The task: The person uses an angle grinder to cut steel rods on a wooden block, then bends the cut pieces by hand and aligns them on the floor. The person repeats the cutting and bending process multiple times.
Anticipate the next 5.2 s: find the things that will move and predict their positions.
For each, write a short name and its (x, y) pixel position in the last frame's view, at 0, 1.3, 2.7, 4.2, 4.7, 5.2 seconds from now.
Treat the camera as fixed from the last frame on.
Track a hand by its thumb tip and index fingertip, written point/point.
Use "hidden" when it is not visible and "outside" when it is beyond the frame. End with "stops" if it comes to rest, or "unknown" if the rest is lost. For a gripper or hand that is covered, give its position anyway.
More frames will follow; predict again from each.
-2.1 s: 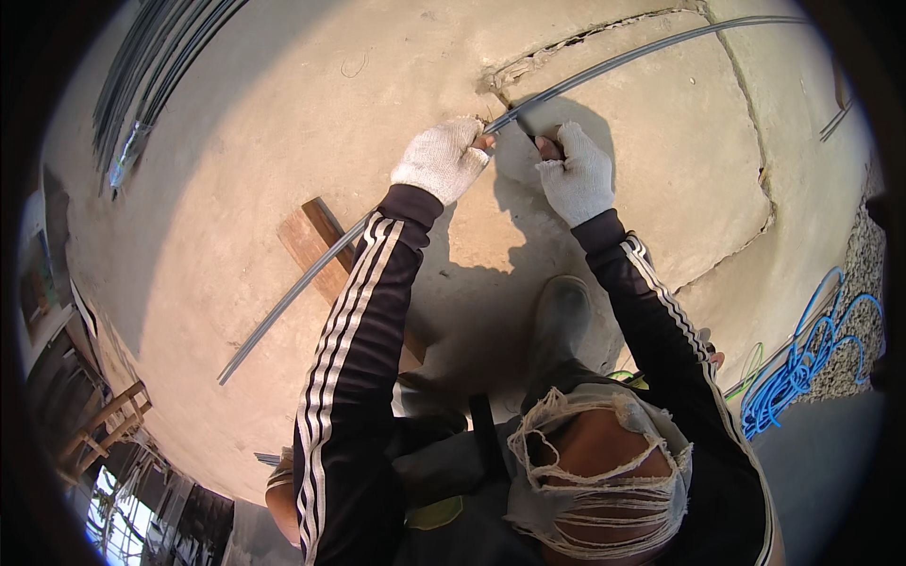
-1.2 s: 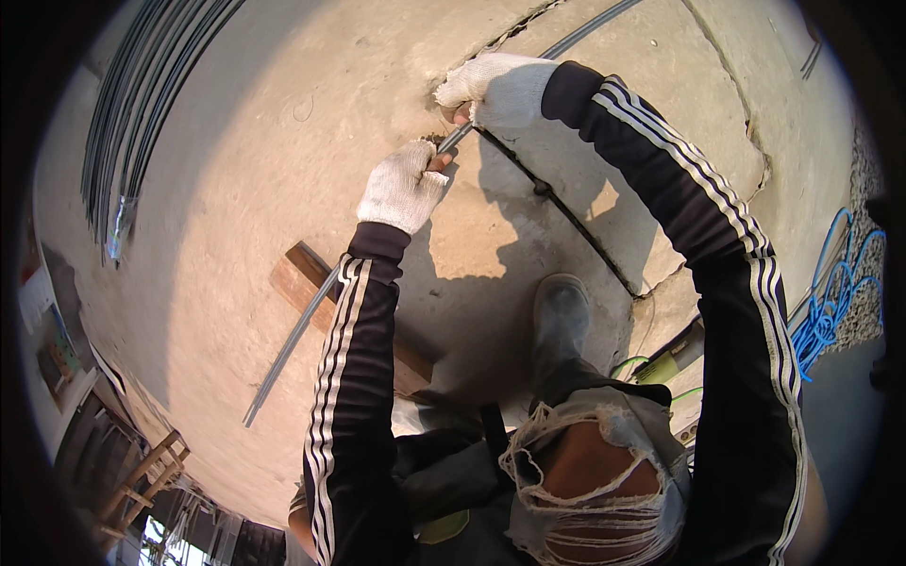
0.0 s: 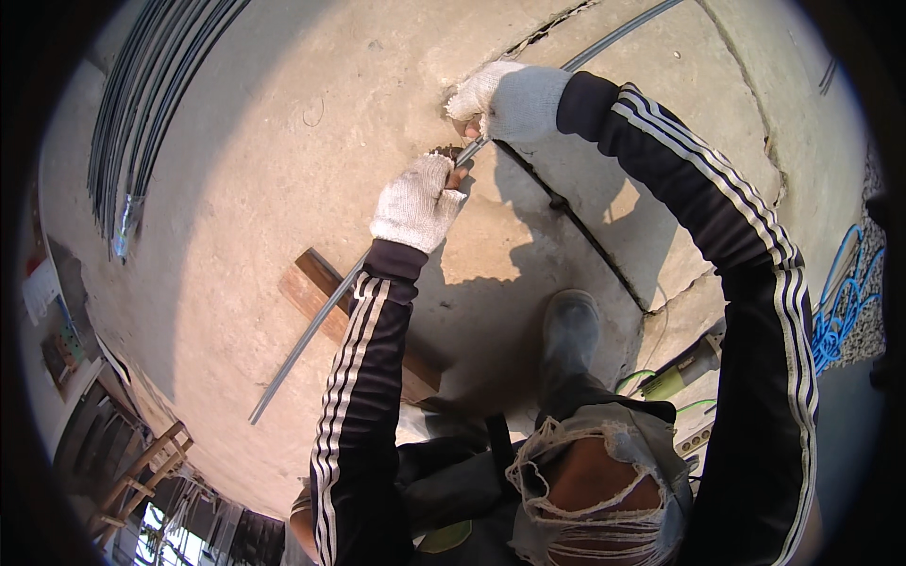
pair of long U-bent steel rods: (609, 40) (604, 43) (601, 48) (569, 65) (569, 67) (583, 57)
right hand: (473, 128)/(469, 128) (494, 134)/(488, 123) (494, 126)/(475, 118) (493, 146)/(493, 135) (546, 205)/(549, 201) (570, 189)/(573, 181)

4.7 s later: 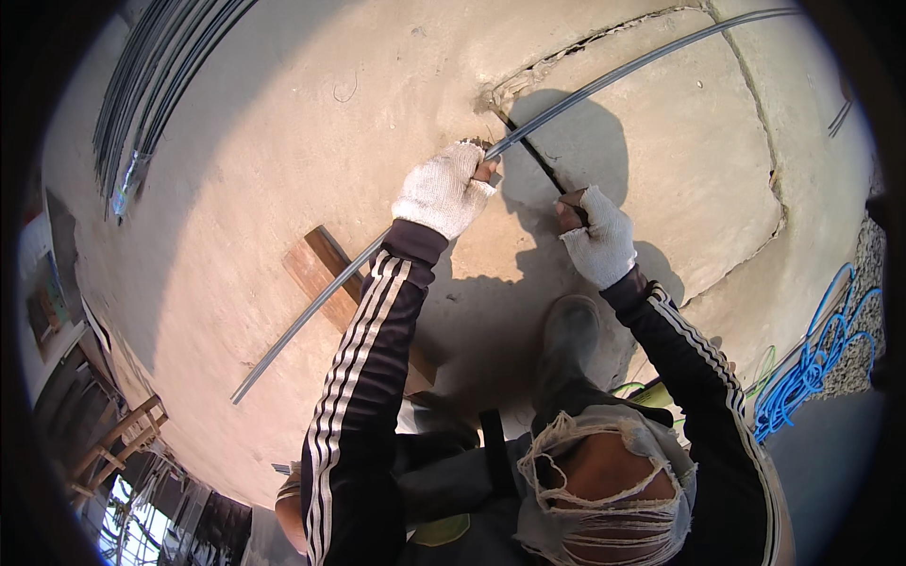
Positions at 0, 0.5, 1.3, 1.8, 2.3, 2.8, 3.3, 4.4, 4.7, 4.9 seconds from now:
short straight steel rod: (361, 260) (349, 273) (346, 277) (349, 272) (349, 271) (350, 271) (349, 272) (323, 315) (413, 51) (269, 49)
pair of long U-bent steel rods: (602, 82) (616, 75) (616, 75) (611, 77) (607, 80) (609, 78) (608, 78) (625, 45) stops
left hand: (491, 166)/(473, 172) (477, 168)/(475, 163) (479, 159)/(471, 160) (479, 164)/(477, 153) (486, 160)/(477, 153) (485, 163)/(477, 152) (486, 162)/(478, 151) (458, 137)/(453, 130) (405, 93)/(399, 84) (260, 85)/(263, 84)
right hand: (563, 210)/(566, 207) (593, 196)/(596, 189) (533, 137)/(532, 125) (531, 134)/(526, 124) (531, 137)/(529, 128) (535, 145)/(529, 128) (536, 145)/(534, 132) (576, 186)/(576, 182) (528, 229)/(528, 227) (538, 261)/(527, 254)

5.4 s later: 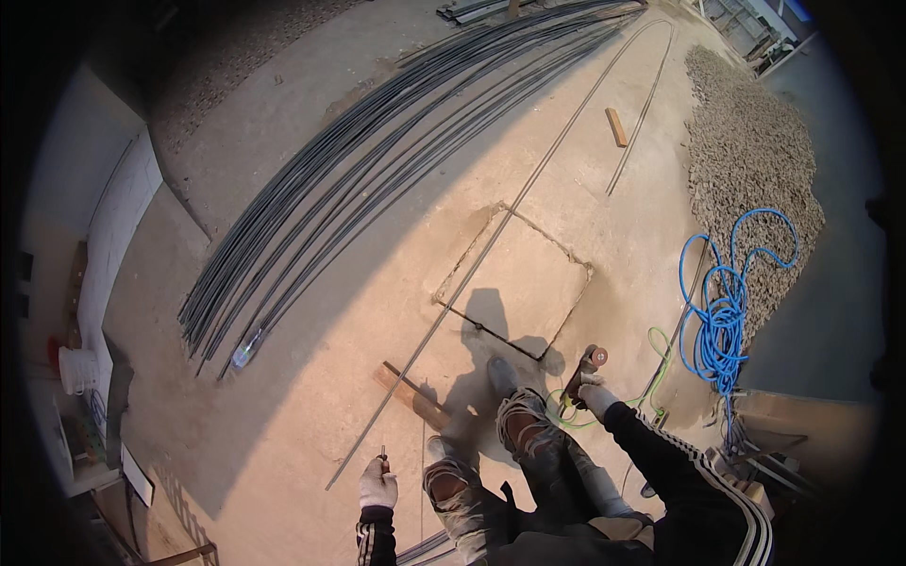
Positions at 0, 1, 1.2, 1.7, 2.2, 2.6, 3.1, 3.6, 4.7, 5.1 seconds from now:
short straight steel rod: (384, 454) (248, 460) (312, 420) (440, 393) (570, 283) (568, 203) (521, 202) (562, 263) (480, 202) (458, 217)
left hand: (384, 469)/(383, 459) (554, 468)/(539, 454) (528, 476)/(512, 462) (591, 406)/(580, 394) (610, 198)/(599, 198) (606, 120)/(603, 113) (569, 227)/(561, 231) (615, 261)/(603, 271) (641, 269)/(636, 274) (631, 271)/(619, 269)
right hand: (577, 389)/(570, 390) (580, 469)/(577, 459) (635, 453)/(630, 449) (674, 404)/(674, 386) (697, 266)/(692, 252) (678, 182)/(671, 177) (623, 153)/(618, 152) (604, 197)/(601, 197) (515, 170)/(516, 165) (566, 207)/(567, 207)

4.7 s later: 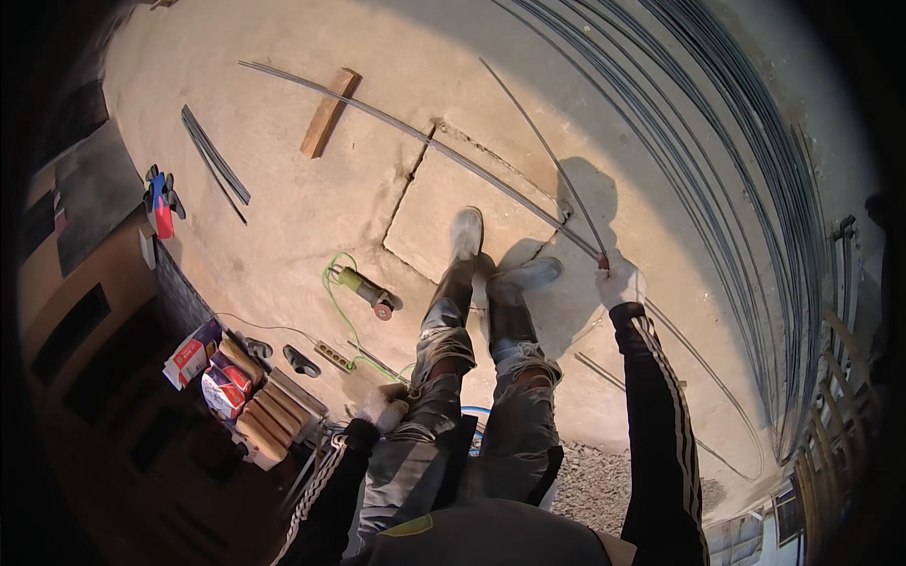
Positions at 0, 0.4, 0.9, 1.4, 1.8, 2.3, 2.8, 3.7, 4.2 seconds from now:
short straight steel rod: (575, 195) (556, 162) (556, 162) (556, 162) (556, 162) (556, 162) (556, 162) (554, 162) (550, 154)
pair of long U-bent steel rods: (559, 226) (559, 226) (559, 226) (559, 226) (559, 226) (559, 226) (559, 226) (559, 226) (515, 197)
left hand: (404, 405)/(409, 395) (399, 395)/(412, 379) (424, 385)/(424, 374) (424, 390)/(423, 376) (410, 397)/(417, 380) (465, 412)/(468, 389) (418, 420)/(420, 410) (384, 177)/(385, 171) (479, 176)/(483, 168)
right hand: (598, 262)/(608, 264) (513, 328)/(518, 327) (476, 393)/(481, 387) (486, 410)/(483, 409) (490, 424)/(489, 417) (531, 435)/(523, 431) (484, 453)/(474, 450) (582, 216)/(591, 208) (585, 195)/(587, 195)

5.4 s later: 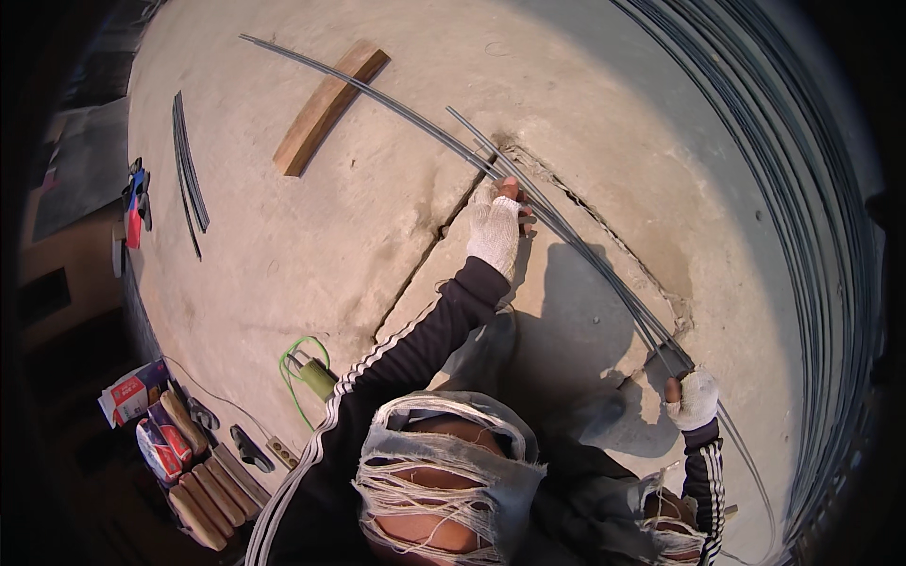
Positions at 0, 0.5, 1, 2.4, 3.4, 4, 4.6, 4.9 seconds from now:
short straight steel rod: (602, 269) (612, 291) (628, 306) (612, 276) stops
pair of long U-bent steel rods: (602, 266) (626, 289) (658, 316) (613, 277) stops
left hand: (500, 179)/(509, 184) (503, 170)/(515, 173) (513, 172)/(521, 168) (484, 173)/(493, 162) (485, 171)/(497, 160) stops
right hand: (672, 379)/(683, 393) (677, 389)/(678, 380) (664, 371)/(677, 375) (671, 344)/(678, 351) (672, 362)/(673, 346) stops

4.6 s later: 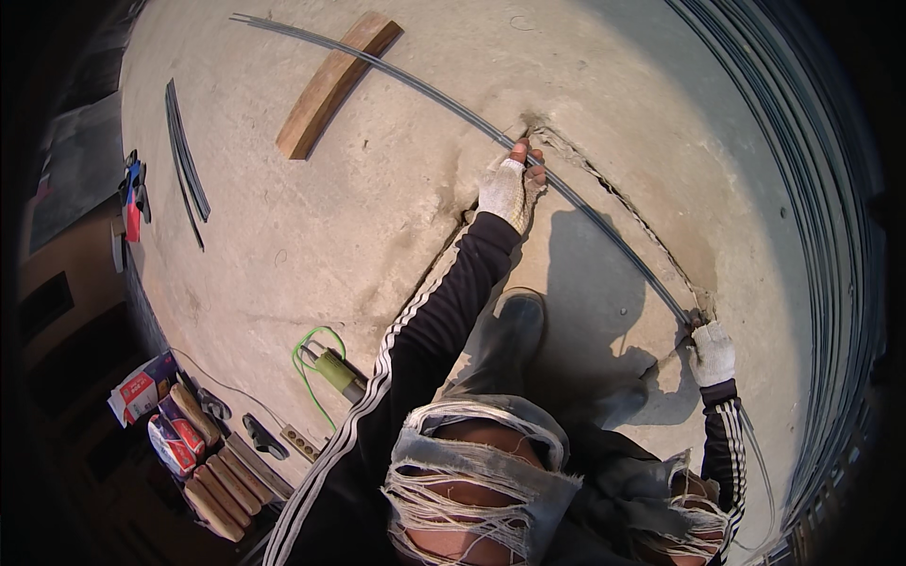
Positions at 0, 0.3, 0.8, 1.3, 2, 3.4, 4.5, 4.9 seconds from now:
short straight steel rod: (637, 263) (637, 264) (651, 286) (651, 290) (653, 292) (733, 396) (731, 401) (733, 404)
pair of long U-bent steel rods: (637, 263) (637, 264) (669, 305) (671, 310) (676, 320) (744, 419) stops
left hand: (517, 146)/(526, 142) (518, 145)/(527, 141) (491, 134)/(505, 134) (490, 136)/(503, 136) (473, 125)/(484, 127) (740, 398)/(745, 389) (733, 404)/(731, 401) (728, 402)/(730, 399)
right hand: (692, 346)/(695, 336) (691, 346)/(694, 334) (675, 339)/(682, 329) (675, 341)/(681, 329) (689, 355)/(695, 346) (683, 326)/(685, 319) (682, 347)/(685, 336) (692, 411)/(699, 400)

